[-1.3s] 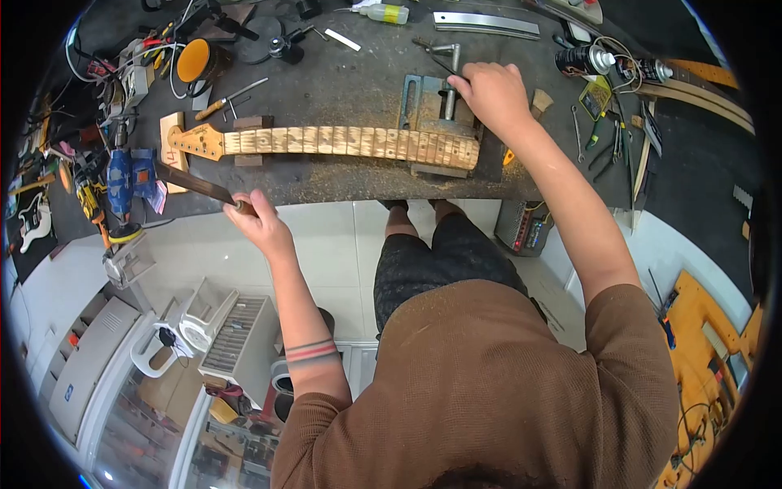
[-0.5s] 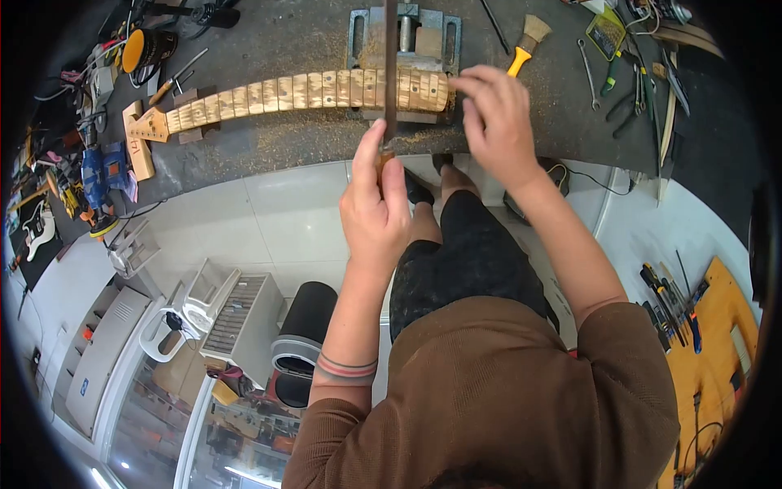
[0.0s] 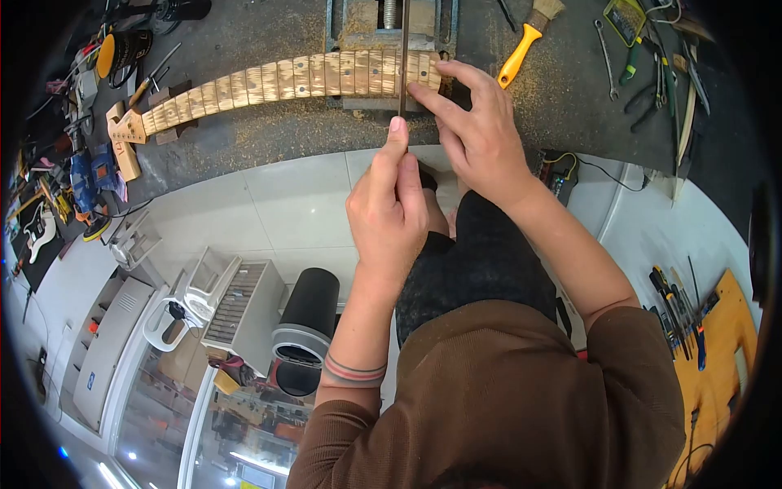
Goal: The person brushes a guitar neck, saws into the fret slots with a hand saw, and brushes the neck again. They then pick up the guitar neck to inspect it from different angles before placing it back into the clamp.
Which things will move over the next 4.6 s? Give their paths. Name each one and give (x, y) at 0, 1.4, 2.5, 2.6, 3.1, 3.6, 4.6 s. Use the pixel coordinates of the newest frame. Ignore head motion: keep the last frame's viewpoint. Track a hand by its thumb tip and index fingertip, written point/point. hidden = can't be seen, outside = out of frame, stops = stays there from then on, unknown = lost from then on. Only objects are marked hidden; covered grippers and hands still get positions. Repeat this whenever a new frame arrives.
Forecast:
hand saw with wooden handle: (403, 79) (403, 136) (414, 169) (414, 168) (415, 157) (413, 181) (430, 85)
left hand: (406, 156)/(402, 120) (407, 193)/(402, 158) (410, 234)/(410, 205) (411, 233)/(411, 204) (417, 213)/(415, 181) (411, 236)/(413, 212) (432, 167)/(431, 132)

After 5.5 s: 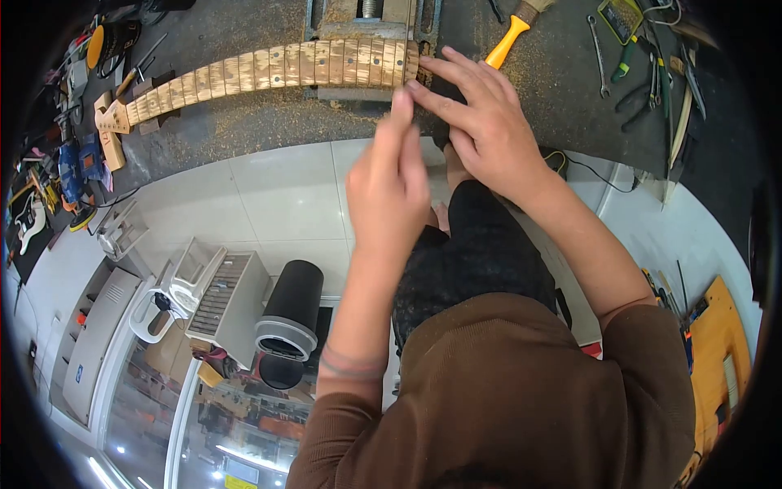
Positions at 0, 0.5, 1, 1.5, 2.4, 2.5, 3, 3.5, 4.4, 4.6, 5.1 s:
hand saw with wooden handle: (406, 55) (410, 48) (336, 246) (333, 315) (234, 299) (219, 305) (189, 293) (155, 277) (131, 265) (130, 264) (129, 250)
small yellow-handled brush: (517, 26) (517, 26) (524, 20) outside (332, 59) (190, 177) (134, 179) (395, 36) (99, 101) (82, 136) (158, 74)
left hand: (406, 147)/(405, 108) (405, 150)/(403, 113) (357, 302)/(336, 283) (346, 326)/(339, 322) (245, 316)/(242, 310) (229, 322)/(226, 315) (197, 312)/(196, 306) (164, 296)/(163, 291) (137, 286)/(136, 279) (137, 285)/(136, 279) (133, 271)/(133, 266)
right hand: (459, 111)/(412, 85) (461, 110)/(412, 84) (495, 71)/(469, 36) outside (260, 93)/(262, 80) (164, 210)/(167, 196) (114, 202)/(123, 190) (299, 21)/(344, 45) (74, 138)/(83, 126) (71, 163)/(73, 154) (114, 110)/(136, 96)

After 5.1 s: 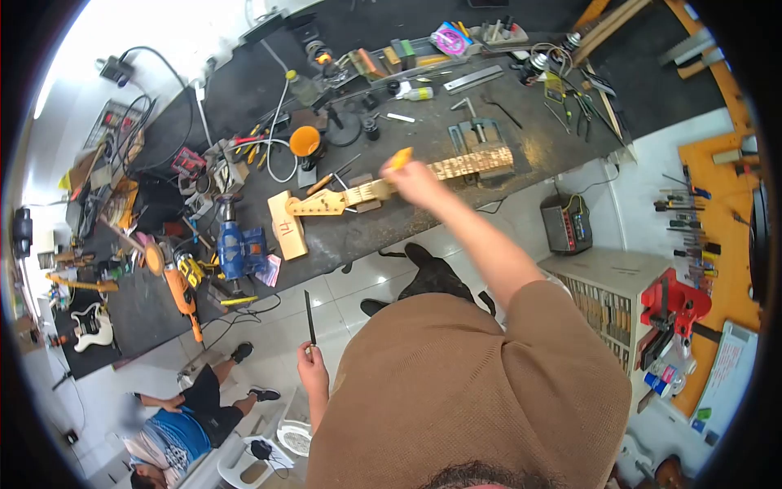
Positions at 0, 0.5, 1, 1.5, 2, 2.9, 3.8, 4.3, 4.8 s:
hand saw with wooden handle: (310, 325) (316, 322) (327, 311) (327, 305) (341, 306) (317, 314) (304, 409) (313, 380) (287, 372)
small yellow-handled brush: (397, 164) (510, 153) (552, 192) (544, 192) (527, 154) (507, 226) (468, 312) (473, 310) (312, 378)
left hand: (314, 345)/(311, 343) (323, 338)/(319, 336) (337, 331)/(331, 329) (336, 323)/(327, 319) (345, 330)/(339, 329) (313, 344)/(312, 341) (304, 434)/(305, 427) (313, 416)/(316, 409) (303, 390)/(298, 387)
right hand: (388, 168)/(390, 170) (505, 150)/(502, 150) (541, 191)/(538, 191) (541, 188)/(540, 191) (521, 155)/(521, 155) (500, 226)/(503, 220) (458, 296)/(462, 295) (471, 298)/(477, 292) (322, 363)/(320, 359)

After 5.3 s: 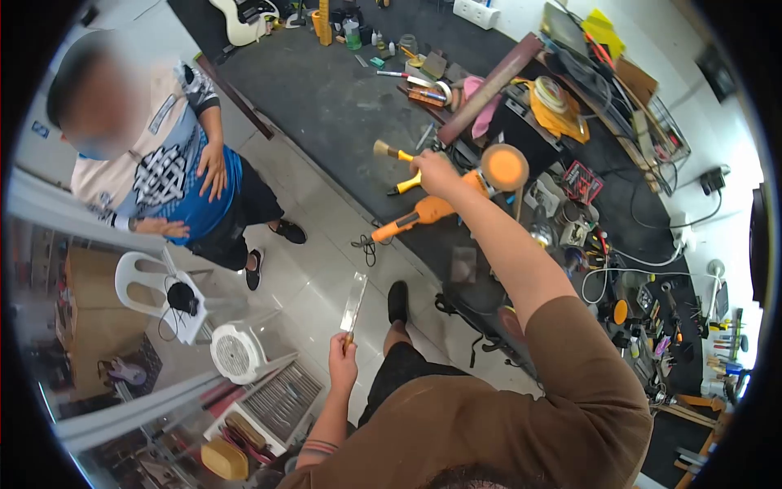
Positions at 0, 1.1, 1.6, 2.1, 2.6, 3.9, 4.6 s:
wooden guitar neck: (600, 378) (600, 378) (600, 378) (600, 378) (620, 407) (655, 433) (654, 435)
blue-green metal vise: (617, 398) (617, 398) (617, 398) (617, 398) (634, 412) (651, 439) (652, 438)
hand saw with wooden handle: (352, 311) (544, 334) (605, 265) (589, 278) (589, 278) hidden hidden
small yellow-handled brush: (401, 154) (568, 331) hidden hidden hidden hidden hidden
wide yellow brush with black-tipped handle: (411, 183) (520, 441) (521, 468) (521, 485) (626, 450) (653, 430) (653, 426)
left hand: (353, 342)/(347, 332) (519, 409)/(526, 402) (600, 306)/(602, 296) (605, 401)/(596, 397) (634, 408)/(633, 405) (661, 439)/(657, 440) (660, 440)/(655, 442)
right hand: (421, 172)/(414, 170) (515, 443)/(515, 440) outside (531, 484)/(528, 485) (635, 450)/(633, 449) (653, 429)/(654, 426) (650, 426)/(652, 425)

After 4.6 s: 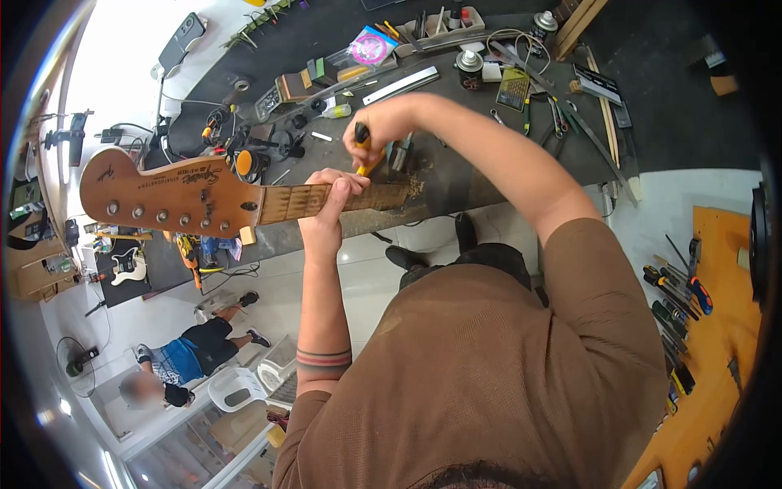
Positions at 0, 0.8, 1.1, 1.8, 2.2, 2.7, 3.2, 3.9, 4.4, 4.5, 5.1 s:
wooden guitar neck: (299, 202) (282, 180) (280, 180) (270, 174) (272, 173) (210, 326) (251, 429) (271, 456) (279, 455) (279, 454) (267, 417)
blue-green metal vise: (391, 165) (390, 159) (388, 157) (385, 155) (381, 153) (259, 249) (263, 377) (275, 405) (287, 406) (290, 405) (283, 375)
wide yellow brush with black-tipped handle: (363, 156) (427, 169) (411, 158) (431, 166) (421, 174) (383, 260) (338, 303) (294, 209) (252, 256) (269, 262) (429, 226)
left hand: (344, 175)/(350, 187) (289, 156)/(298, 163) (283, 154)/(292, 162) (260, 149)/(272, 157) (277, 150)/(289, 162) (188, 311)/(207, 319) (241, 412)/(253, 416) (260, 439)/(271, 441) (269, 437)/(279, 440) (271, 435)/(281, 439) (265, 401)/(270, 405)
right hand: (376, 157)/(371, 152) (440, 167)/(445, 167) (431, 159)/(435, 159) (441, 163)/(444, 163) (428, 167)/(429, 164) (399, 254)/(389, 251) (344, 291)/(336, 288) (304, 224)/(297, 223) (264, 267)/(261, 268) (277, 270)/(274, 270) (432, 227)/(438, 216)

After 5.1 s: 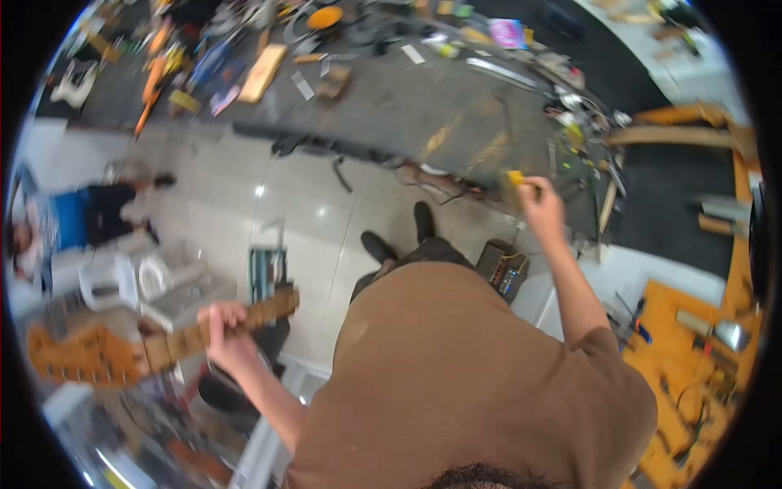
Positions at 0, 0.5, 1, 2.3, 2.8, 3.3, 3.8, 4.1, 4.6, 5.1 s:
wooden guitar neck: (195, 337) (206, 325) (228, 339) (218, 360) (213, 348) (211, 343) (227, 349) (213, 343) (170, 309) (161, 288)
blue-green metal vise: (269, 273) (235, 290) (276, 379) hidden (234, 307) (233, 303) (251, 294) (250, 290) (204, 270) (207, 262)
wide yellow brush with black-tipped handle: (516, 183) (536, 162) (428, 104) hidden (394, 190) (325, 206) (354, 223) (289, 255) (274, 207) (439, 212)
left hand: (212, 308)/(218, 318) (223, 299)/(228, 302) (234, 335)/(246, 336) (227, 357)/(236, 355) (219, 323)/(227, 327) (215, 317)/(223, 322) (228, 329)/(236, 331) (218, 320)/(227, 324) (181, 284)/(187, 290) (177, 268)/(179, 277)
right hand: (523, 184)/(526, 180) (528, 160)/(534, 158) (423, 110)/(416, 95) (360, 151)/(353, 141) (371, 172)/(376, 168) (326, 211)/(323, 203) (339, 211)/(340, 207) (271, 231)/(279, 243) (258, 181)/(262, 182) (432, 182)/(438, 174)

